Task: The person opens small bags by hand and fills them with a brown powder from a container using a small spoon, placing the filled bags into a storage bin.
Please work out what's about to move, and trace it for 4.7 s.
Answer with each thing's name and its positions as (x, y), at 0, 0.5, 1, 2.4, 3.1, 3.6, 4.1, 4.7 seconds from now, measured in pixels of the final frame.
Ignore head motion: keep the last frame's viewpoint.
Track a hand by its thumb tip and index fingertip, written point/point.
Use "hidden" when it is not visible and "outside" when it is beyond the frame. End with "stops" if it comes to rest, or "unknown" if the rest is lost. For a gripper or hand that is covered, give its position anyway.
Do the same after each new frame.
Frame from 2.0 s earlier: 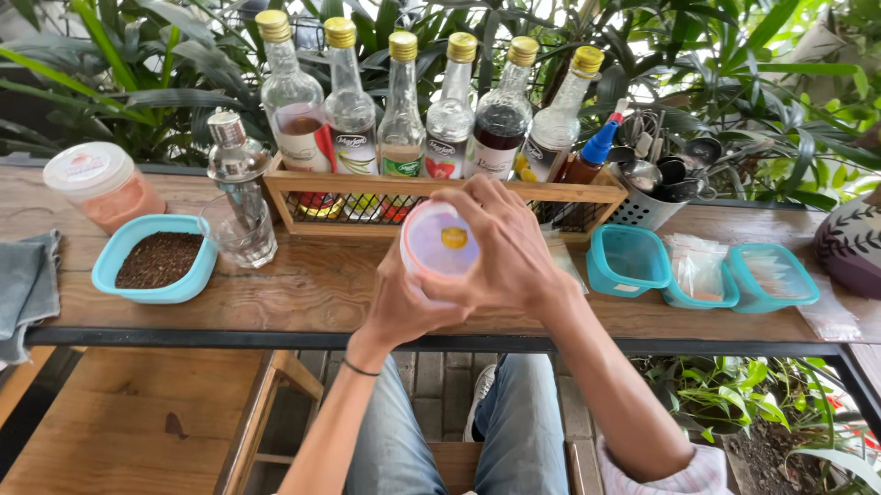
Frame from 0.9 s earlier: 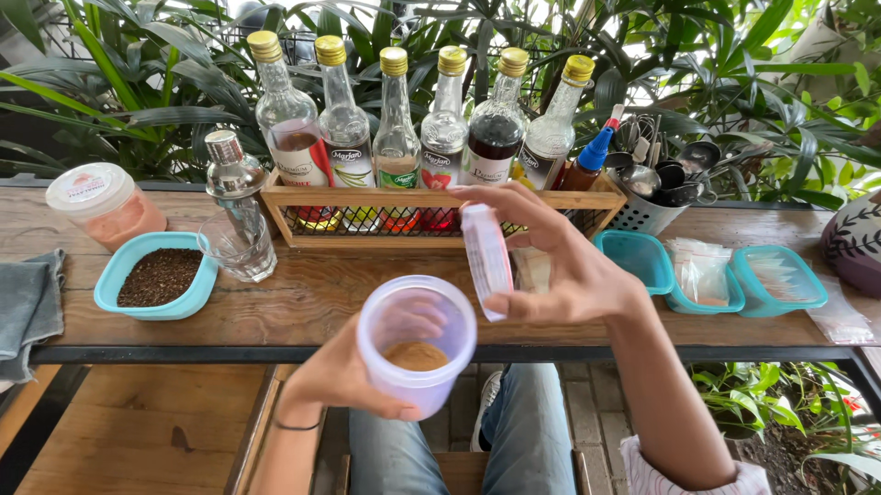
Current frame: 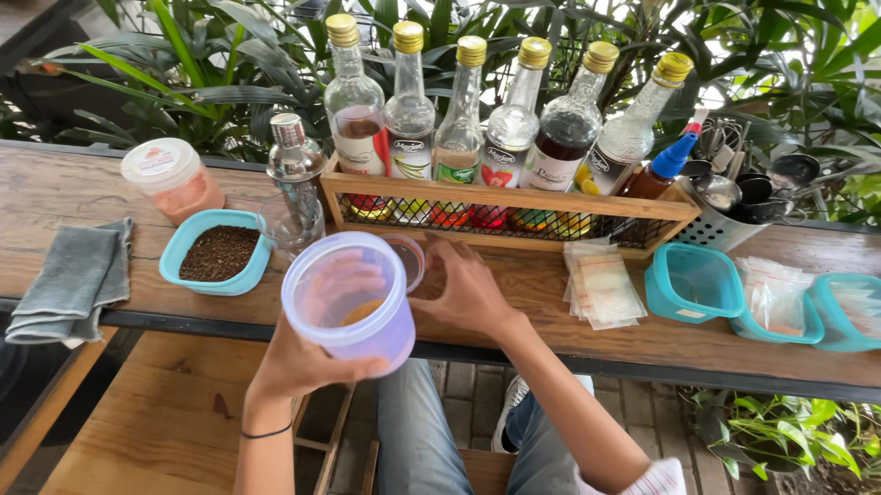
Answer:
purple plastic container: (350, 304) (484, 243) stops
round translucent lid: (405, 263) (386, 267) stops
small clear zip bag: (603, 285) (603, 285) (603, 285) (632, 295) (606, 313) (585, 323) (567, 322) (573, 330)
left hand: (397, 375)/(377, 276) (522, 280)/(468, 224) (523, 290)/(465, 217) (607, 336)/(602, 317) (579, 308)/(584, 313) (564, 307)/(569, 304) (557, 300)/(563, 301) (567, 311)/(568, 307)
right hand: (403, 309)/(429, 266) (619, 315)/(621, 317) (612, 325)/(617, 301) (652, 310)/(642, 308) (608, 354)/(602, 346) (607, 307)/(610, 296) (589, 310)/(587, 310) (587, 309)/(587, 309)

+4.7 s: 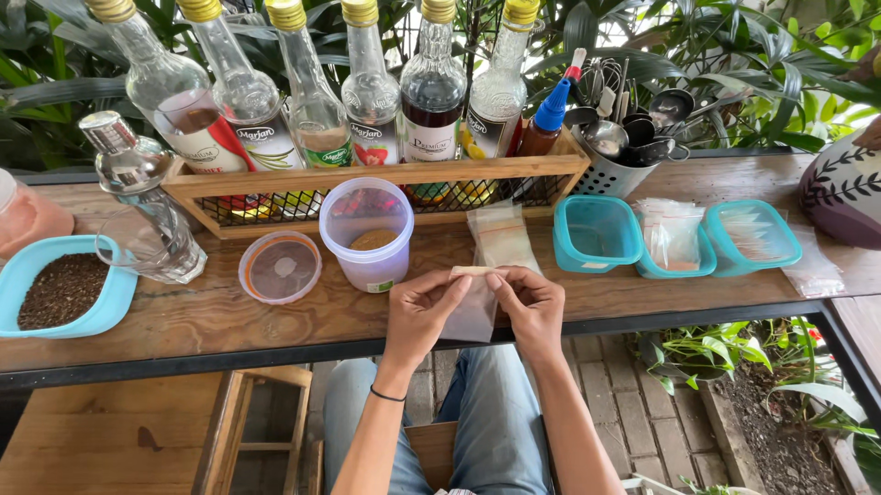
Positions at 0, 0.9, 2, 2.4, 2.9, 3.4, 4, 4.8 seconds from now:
small clear zip bag: (471, 302) (467, 298) (334, 335) (270, 321) (259, 317) (260, 318) (291, 321) (358, 315)
small metal spoon: hidden hidden hidden hidden hidden (148, 233) (306, 264) hidden
left hand: (467, 282)/(468, 277) (469, 301)/(464, 296) (368, 361)/(341, 290) (264, 301)/(263, 294) (253, 304)/(255, 299) (251, 305)/(257, 304) (285, 300)/(285, 294) (351, 298)/(355, 298)
right hand: (489, 275)/(491, 275) (503, 280)/(496, 269) (361, 307)/(354, 305) (288, 316)/(290, 299) (138, 231)/(152, 216) (150, 223)/(160, 218) (324, 211)/(312, 205) (377, 308)/(376, 298)

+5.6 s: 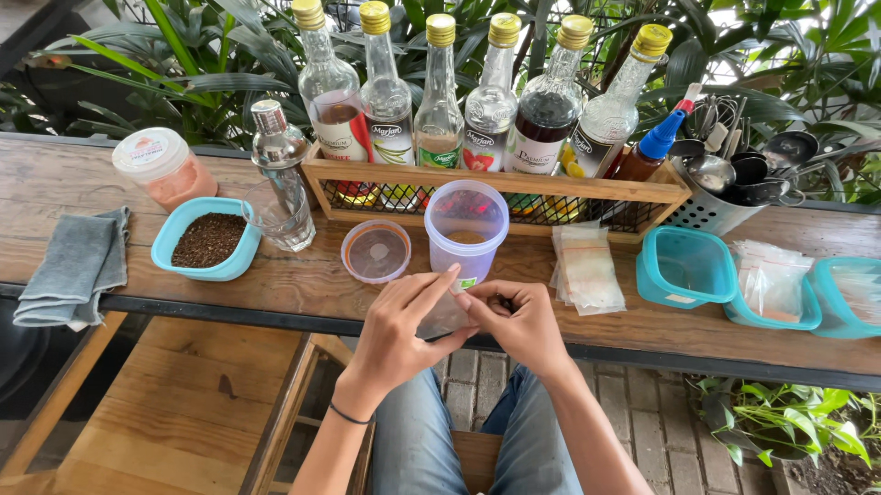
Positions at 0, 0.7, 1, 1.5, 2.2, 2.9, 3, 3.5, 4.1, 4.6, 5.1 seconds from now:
small clear zip bag: (447, 311) (445, 331) (444, 339) (449, 331) (459, 320) (458, 313) (457, 312) (447, 322) (415, 297) (407, 291) (406, 292)
small metal spoon: hidden hidden hidden hidden hidden hidden hidden hidden (567, 264) (465, 217) (458, 230)
left hand: (470, 322)/(461, 267) (476, 339)/(467, 280) (460, 312)/(456, 299) (467, 320)/(460, 286) (476, 337)/(481, 277) (469, 323)/(472, 289) (470, 324)/(472, 285) (467, 339)/(471, 293) (444, 313)/(425, 267) (436, 304)/(413, 259) (436, 304)/(414, 264)
right hand: (463, 303)/(460, 299) (471, 319)/(466, 312) (466, 313)/(460, 313) (472, 314)/(471, 311) (470, 312)/(470, 310) (472, 304)/(474, 302) (470, 303)/(474, 304) (469, 334)/(466, 308) (536, 257)/(518, 242) (469, 198)/(458, 185) (453, 228)/(442, 223)

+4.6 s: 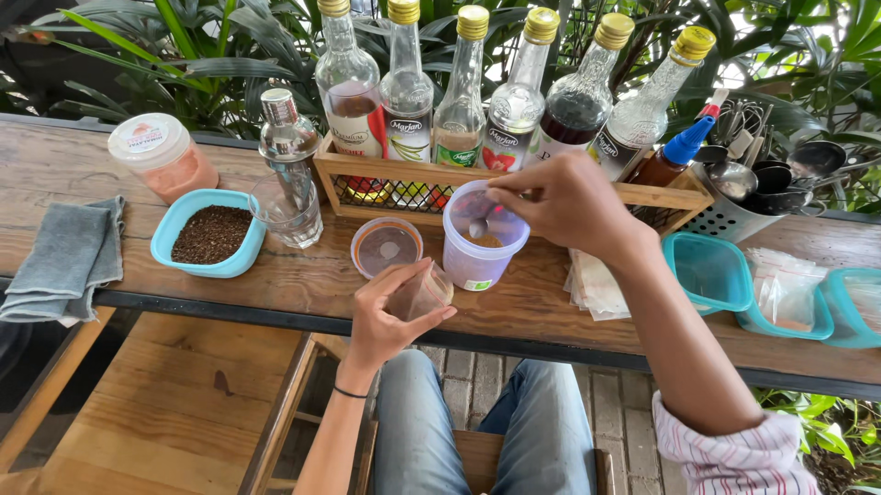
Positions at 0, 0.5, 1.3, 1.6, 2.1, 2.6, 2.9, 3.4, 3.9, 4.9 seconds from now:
small clear zip bag: (423, 293) (421, 295) (421, 295) (422, 295) (428, 304) (430, 309) (428, 308) (423, 307) (423, 305) (449, 313)
small metal spoon: (486, 219) (474, 230) (474, 231) (488, 221) (512, 216) (498, 273) (475, 288) (450, 290) (479, 263) (490, 224)
left hand: (452, 307)/(429, 261) (451, 307)/(429, 265) (451, 307)/(428, 266) (452, 308)/(430, 267) (457, 323)/(441, 281) (457, 332)/(443, 286) (456, 331)/(442, 284) (453, 320)/(437, 279) (452, 321)/(436, 278) (467, 332)/(456, 283)
right hand: (491, 199)/(480, 185) (469, 229)/(457, 222) (476, 216)/(460, 214) (496, 201)/(486, 196) (550, 181)/(550, 173) (534, 246)/(535, 235) (505, 271)/(503, 259) (471, 285)/(464, 277) (519, 264)/(508, 257) (512, 216)/(504, 207)

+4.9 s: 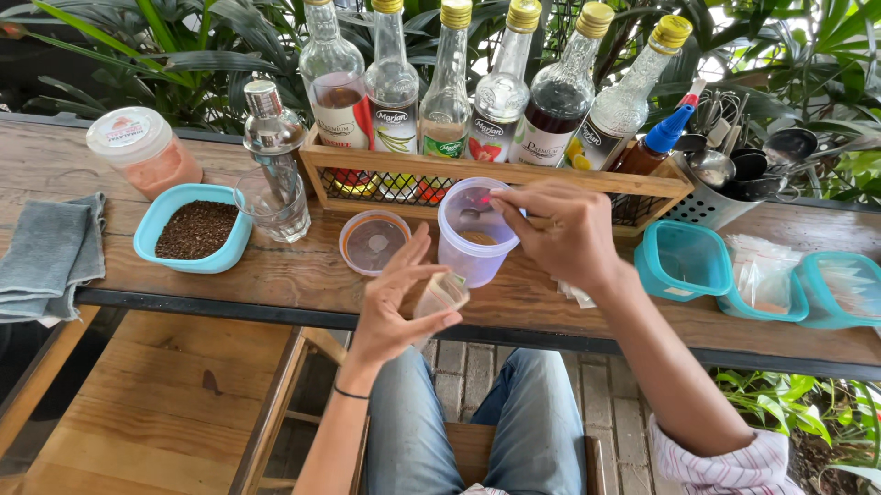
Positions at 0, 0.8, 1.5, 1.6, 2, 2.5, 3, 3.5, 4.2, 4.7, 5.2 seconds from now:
purple plastic container: (476, 232) (523, 249) (482, 227) stops
small clear zip bag: (440, 300) (487, 313) (439, 287) (429, 283) (423, 279) (430, 285) (444, 294) (447, 298) (447, 296) (445, 293) (429, 282)
small metal spoon: (480, 210) (535, 243) (488, 223) (493, 222) (476, 227) (489, 212) (532, 202) (520, 274) (485, 287) (473, 297) (499, 263)
left hand: (459, 319)/(447, 271) (512, 343)/(510, 295) (463, 305)/(453, 261) (451, 296)/(437, 254) (445, 290)/(431, 249) (459, 297)/(442, 257) (469, 309)/(459, 271) (471, 319)/(462, 271) (470, 312)/(463, 270) (467, 310)/(461, 267) (455, 301)/(438, 252)
right hand: (502, 202)/(494, 193) (550, 243)/(547, 239) (499, 195)/(492, 189) (491, 204)/(485, 201) (471, 218)/(464, 217) (501, 184)/(494, 179) (575, 175)/(576, 171) (558, 251)/(559, 246) (495, 283)/(495, 271) (475, 302)/(476, 292) (530, 269)/(535, 257)

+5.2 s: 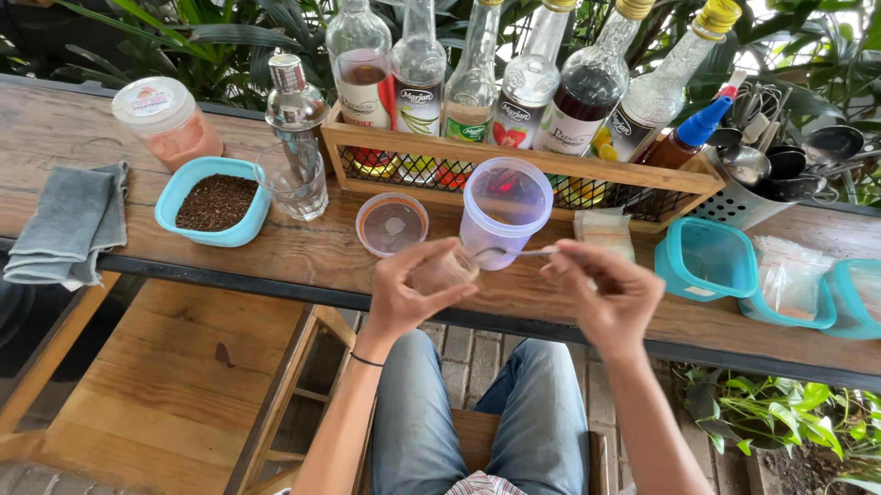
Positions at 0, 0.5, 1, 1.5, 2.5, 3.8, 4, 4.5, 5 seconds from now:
small clear zip bag: (446, 269) (385, 249) (424, 248) (425, 250) (464, 286) (466, 288) (466, 288) (460, 283) (429, 260)
small metal spoon: (519, 253) (513, 181) (491, 201) (485, 204) (551, 200) (501, 284) (501, 289) (545, 243) (491, 199)
left hand: (472, 290)/(456, 240) (365, 231)/(394, 208) (438, 256)/(427, 222) (440, 258)/(429, 224) (489, 303)/(480, 261) (488, 302)/(480, 263) (488, 303)/(480, 263) (485, 297)/(471, 255) (452, 268)/(428, 233)
right hand: (551, 261)/(557, 248) (536, 164)/(533, 152) (489, 189)/(488, 191) (487, 202)/(475, 200) (586, 170)/(579, 159) (515, 279)/(511, 272) (513, 284)/(506, 277) (574, 235)/(569, 229) (498, 191)/(487, 184)

